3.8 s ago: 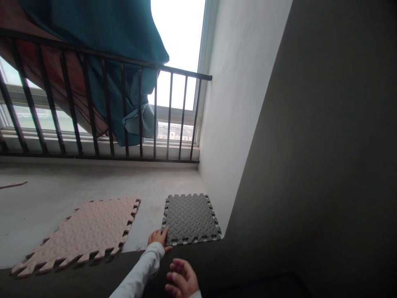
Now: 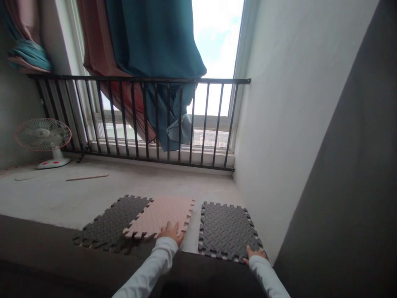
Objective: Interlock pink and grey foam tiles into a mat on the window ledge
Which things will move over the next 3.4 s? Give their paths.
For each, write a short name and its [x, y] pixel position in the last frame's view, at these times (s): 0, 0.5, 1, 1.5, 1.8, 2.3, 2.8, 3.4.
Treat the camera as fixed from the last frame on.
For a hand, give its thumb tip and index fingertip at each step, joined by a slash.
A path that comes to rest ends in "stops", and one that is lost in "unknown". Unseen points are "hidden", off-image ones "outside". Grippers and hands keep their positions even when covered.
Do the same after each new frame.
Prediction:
pink foam tile: [163, 217] [174, 225] [175, 223] [173, 223] [173, 222] [177, 221] [179, 221] [175, 220]
left hand: [180, 233]/[178, 224] [193, 252]/[189, 236] [194, 242]/[191, 231] [189, 255]/[185, 238] [189, 246]/[187, 236] [197, 244]/[196, 234] [200, 249]/[198, 237] [197, 244]/[195, 235]

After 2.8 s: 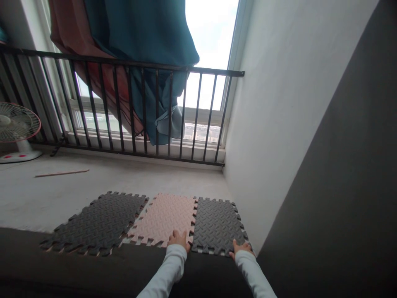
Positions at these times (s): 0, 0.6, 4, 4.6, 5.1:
right hand: [230, 253]/[234, 240] [231, 253]/[234, 240] [183, 209]/[191, 201] [182, 238]/[186, 232] [176, 277]/[180, 257]

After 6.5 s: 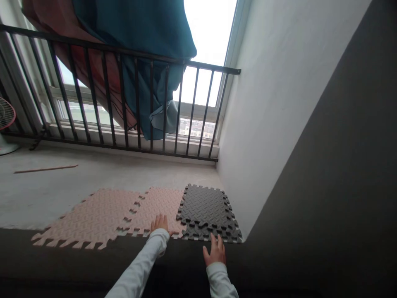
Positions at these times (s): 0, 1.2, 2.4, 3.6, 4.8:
grey foam tile: [205, 206] [205, 180] stops
left hand: [173, 231]/[166, 216] [165, 237]/[157, 219] [164, 239]/[157, 221] [164, 236]/[157, 220] [168, 237]/[159, 218]
right hand: [206, 247]/[211, 234] [199, 193]/[208, 189] [187, 194]/[191, 191] [212, 196]/[220, 193] [198, 201]/[203, 195]

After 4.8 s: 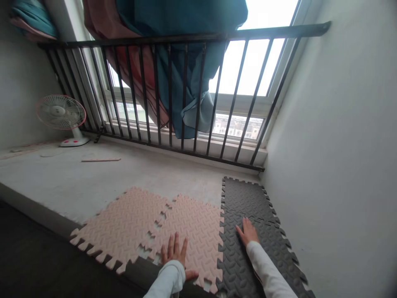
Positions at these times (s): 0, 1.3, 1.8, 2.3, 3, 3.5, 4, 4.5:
pink foam tile: [123, 224] hidden hidden [203, 189] stops
right hand: [236, 227]/[243, 219] [257, 251]/[268, 244] [256, 251]/[266, 245] [256, 252]/[267, 245] [257, 250]/[266, 243] [257, 250]/[267, 243] [257, 250]/[267, 243] [247, 238]/[257, 231]

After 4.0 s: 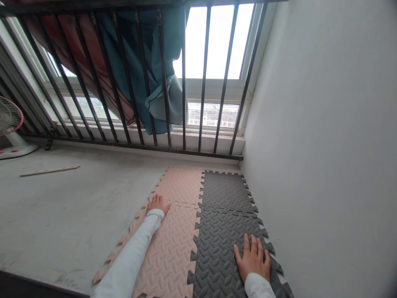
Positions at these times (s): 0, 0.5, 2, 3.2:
left hand: [168, 201]/[160, 193] [156, 221]/[150, 204] [155, 224]/[150, 206] [154, 217]/[151, 204]
right hand: [236, 245]/[246, 234] [225, 233]/[236, 224] [194, 179]/[202, 173] [208, 242]/[215, 225]

